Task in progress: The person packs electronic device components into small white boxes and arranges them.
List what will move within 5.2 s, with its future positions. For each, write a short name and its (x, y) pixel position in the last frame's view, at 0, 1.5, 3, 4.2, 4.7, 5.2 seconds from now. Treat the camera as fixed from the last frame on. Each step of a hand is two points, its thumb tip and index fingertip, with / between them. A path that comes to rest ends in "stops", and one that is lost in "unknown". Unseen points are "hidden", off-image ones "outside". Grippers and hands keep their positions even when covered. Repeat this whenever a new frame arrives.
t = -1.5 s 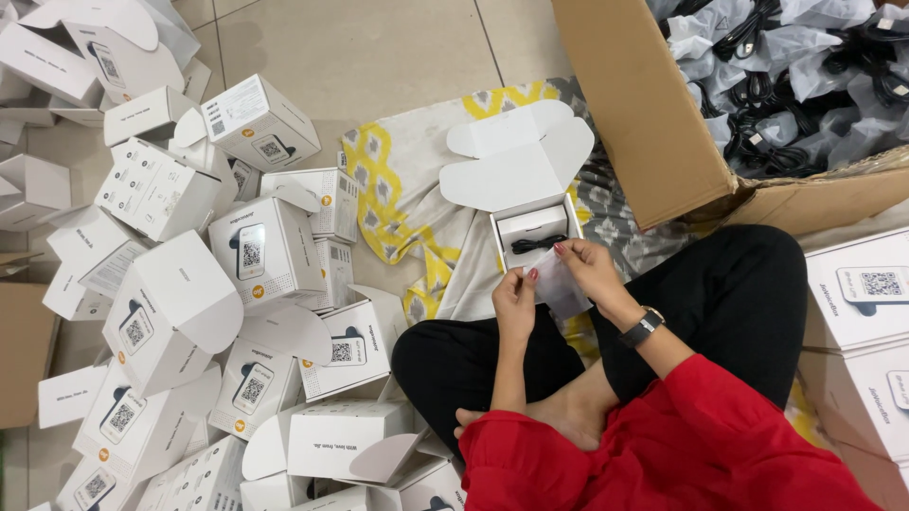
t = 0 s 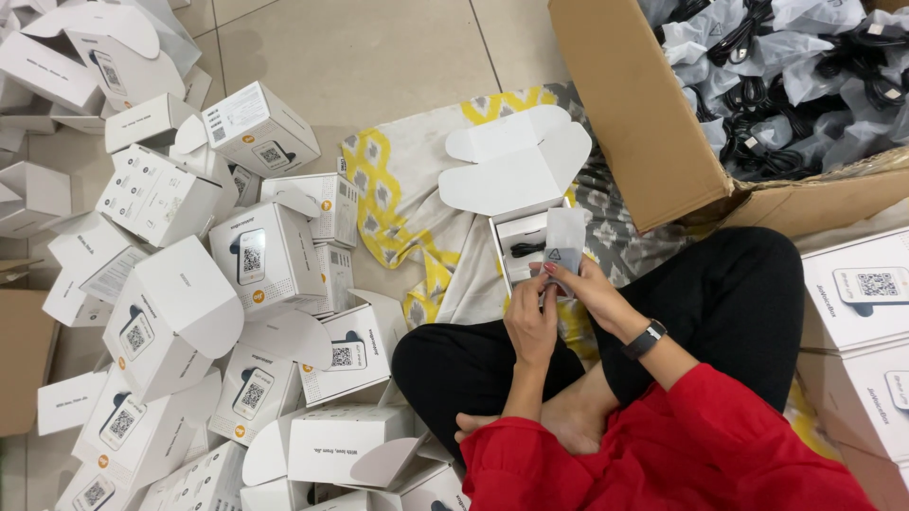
small translucent plastic pouch: (564, 244) (577, 246) (502, 277) (528, 243) stops
left hand: (550, 285)/(544, 276) (571, 292)/(570, 301) (484, 279)/(507, 269) (532, 256)/(513, 234) (529, 255)/(512, 229) (534, 275)/(529, 275)
right hand: (550, 265)/(541, 260) (563, 265)/(555, 258) (554, 290)/(556, 250) (554, 289)/(555, 242) (550, 281)/(560, 263) (551, 281)/(569, 235)

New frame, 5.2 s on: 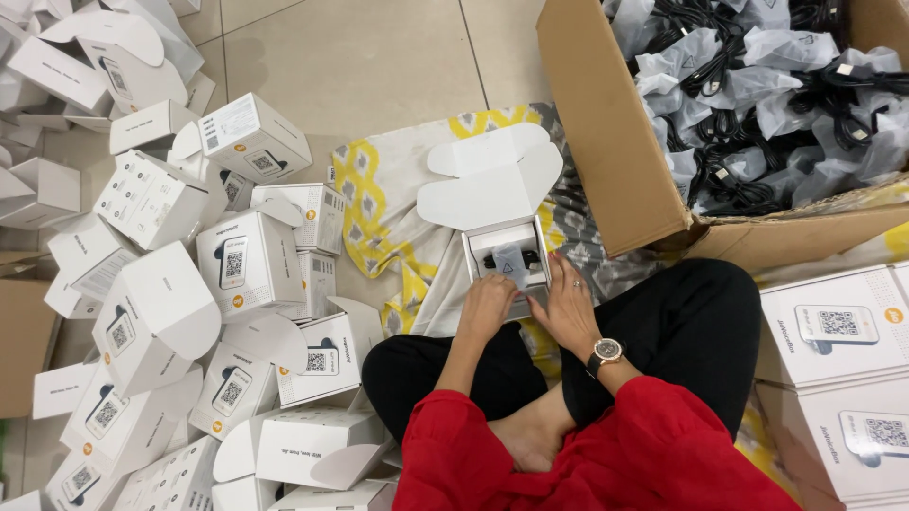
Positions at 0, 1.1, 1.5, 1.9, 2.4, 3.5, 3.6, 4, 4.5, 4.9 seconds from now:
left hand: (517, 292)/(512, 291) (509, 287)/(515, 255) (506, 285)/(509, 264) (506, 274)/(500, 262) (500, 283)/(504, 260) (477, 286)/(473, 257) (478, 283)/(469, 254) (480, 283)/(483, 266) (480, 285)/(484, 265) (486, 279)/(466, 256)
right hand: (533, 298)/(551, 254) (536, 302)/(549, 255) (535, 303)/(556, 253) (537, 301)/(557, 249) (534, 299)/(553, 251) (531, 299)/(540, 248) (533, 297)/(541, 247) (533, 291)/(543, 242) (533, 281)/(540, 239) (544, 263)/(572, 232)

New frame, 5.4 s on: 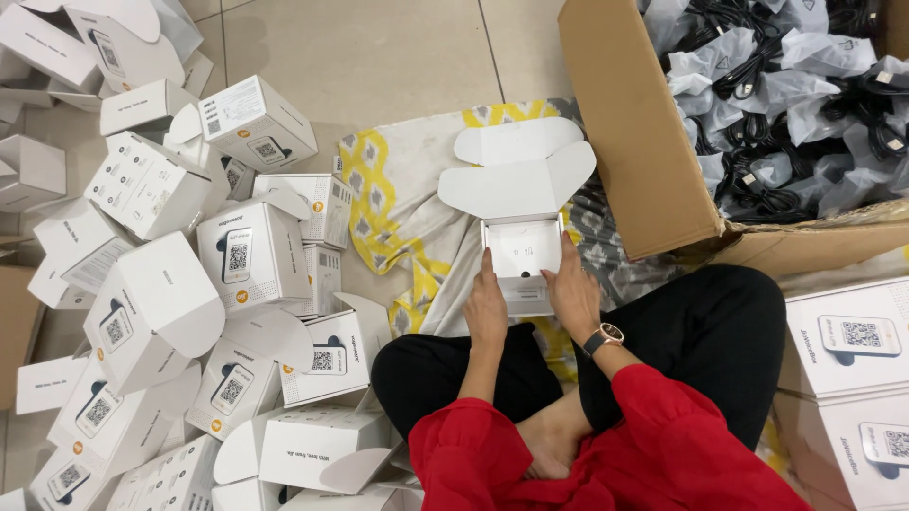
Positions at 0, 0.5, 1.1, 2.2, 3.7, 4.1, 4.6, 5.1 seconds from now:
white cardboard product box: (523, 248) (528, 250) (527, 252) (514, 257) (517, 256) (517, 258) (530, 255) (543, 270)
left hand: (492, 280)/(481, 249) (521, 281)/(487, 239) (524, 290)/(492, 239) (518, 284)/(515, 236) (519, 285)/(521, 243) (479, 219)/(452, 213) (519, 282)/(488, 253) (532, 303)/(509, 278)
right hand: (544, 272)/(574, 234) (544, 283)/(578, 234) (544, 300)/(572, 237) (550, 293)/(567, 245) (543, 301)/(559, 242) (540, 299)/(559, 246) (550, 284)/(580, 254) (578, 270)/(581, 260)

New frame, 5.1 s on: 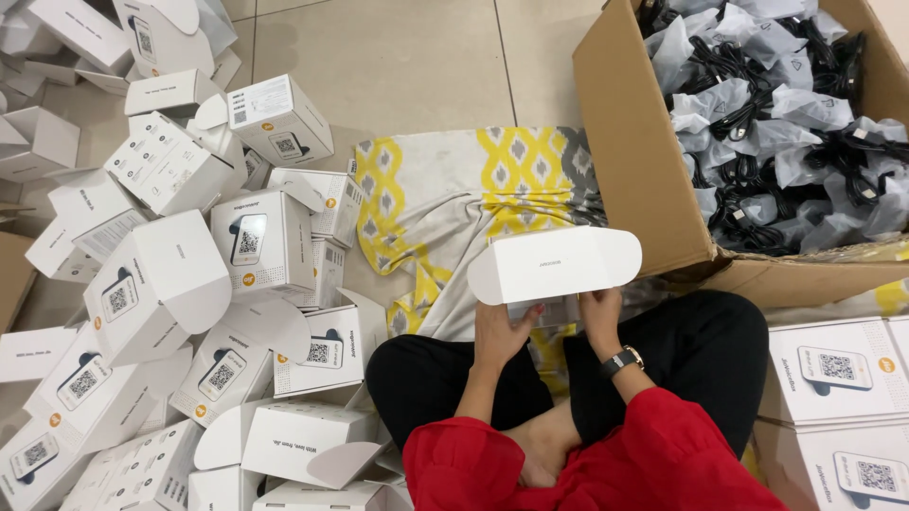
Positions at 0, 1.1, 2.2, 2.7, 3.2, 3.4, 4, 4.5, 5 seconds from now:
white cardboard product box: (548, 278) (544, 288) (533, 278) (535, 278) (532, 270) (534, 259) (537, 255) stops
left hand: (539, 309)/(517, 283) (546, 362)/(525, 327) (529, 301)/(488, 296) (532, 312)/(494, 302) (535, 307)/(508, 293) (527, 307)/(493, 282) (541, 320)/(492, 287) (532, 311)/(492, 282) (520, 307)/(498, 285)
right hand: (581, 281)/(584, 271) (568, 368)/(579, 339) (556, 290)/(569, 296) (557, 292)/(574, 299) (559, 290)/(579, 285) (573, 288)/(588, 263) (556, 311)/(600, 267) (551, 306)/(587, 261) (566, 297)/(586, 268)

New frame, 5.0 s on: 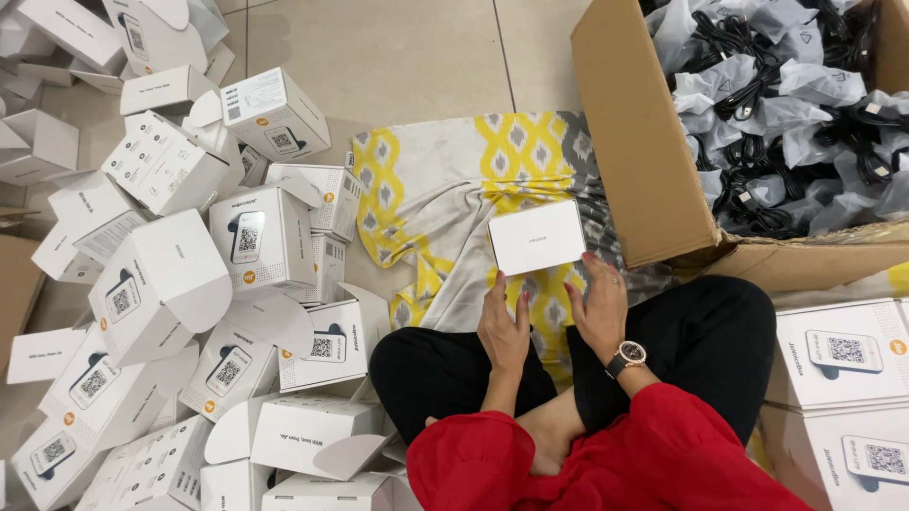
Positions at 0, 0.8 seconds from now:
white cardboard product box: (537, 237) (532, 283)
left hand: (522, 294)/(499, 273) (493, 296)/(499, 289)
right hand: (569, 283)/(588, 253) (560, 276)/(567, 266)

